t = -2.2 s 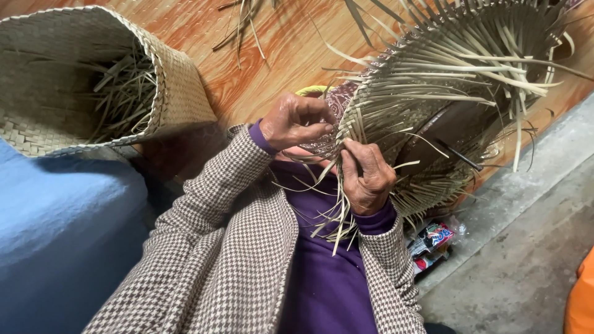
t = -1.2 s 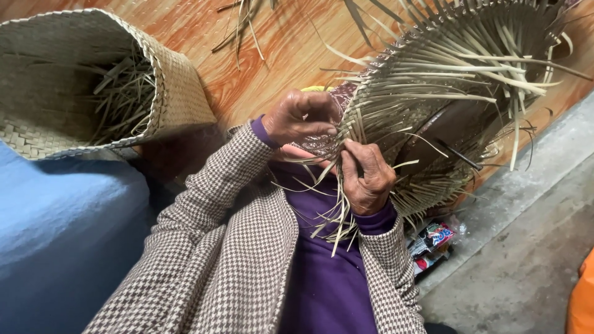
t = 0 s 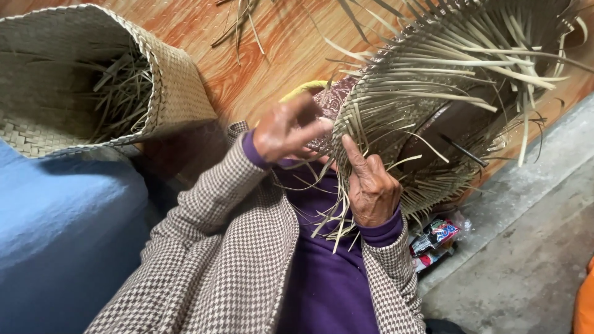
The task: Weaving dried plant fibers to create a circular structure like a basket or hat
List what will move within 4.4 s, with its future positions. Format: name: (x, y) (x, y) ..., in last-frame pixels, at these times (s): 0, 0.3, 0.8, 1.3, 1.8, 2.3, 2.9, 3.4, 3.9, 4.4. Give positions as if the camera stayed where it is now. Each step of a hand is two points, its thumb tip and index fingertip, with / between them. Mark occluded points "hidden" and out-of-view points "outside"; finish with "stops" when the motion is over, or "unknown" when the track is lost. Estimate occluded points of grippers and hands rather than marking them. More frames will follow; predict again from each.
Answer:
left hand: (332, 119)/(322, 114) (340, 138)/(337, 123) (347, 134)/(343, 123) (350, 133)/(345, 135) (333, 141)/(333, 143) (335, 137)/(334, 141) (342, 139)/(334, 146) (330, 138)/(332, 140) (331, 139)/(335, 143) (335, 140)/(340, 145)
right hand: (356, 160)/(343, 138) (359, 167)/(342, 144) (369, 188)/(353, 164) (387, 198)/(380, 199) (360, 167)/(346, 150) (358, 163)/(340, 146) (353, 158)/(339, 145) (343, 156)/(341, 143) (351, 157)/(338, 143) (345, 150)/(343, 146)

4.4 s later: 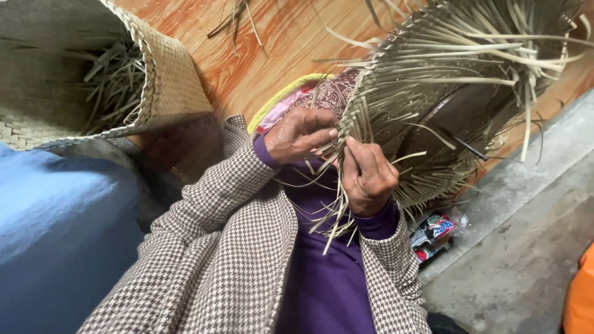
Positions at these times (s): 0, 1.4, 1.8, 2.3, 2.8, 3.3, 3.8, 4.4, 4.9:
left hand: (337, 132)/(342, 137) (337, 130)/(340, 132) (313, 150)/(316, 151) (326, 131)/(322, 133) (332, 128)/(334, 129) (339, 127)/(339, 119) (342, 128)/(346, 125) (340, 117)/(345, 93) (344, 109)/(336, 116)

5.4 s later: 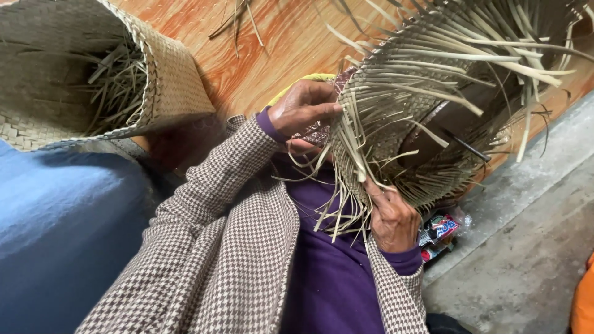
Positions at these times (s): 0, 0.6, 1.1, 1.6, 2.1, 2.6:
left hand: (344, 110)/(335, 119) (349, 133)/(334, 138) (336, 147)/(331, 143) (331, 146)/(332, 140) (340, 136)/(332, 142) (334, 136)/(329, 138)
right hand: (381, 195)/(364, 174) (375, 187)/(369, 173) (411, 216)/(420, 200) (356, 162)/(341, 145) (352, 155)/(338, 141) (350, 151)/(347, 141)

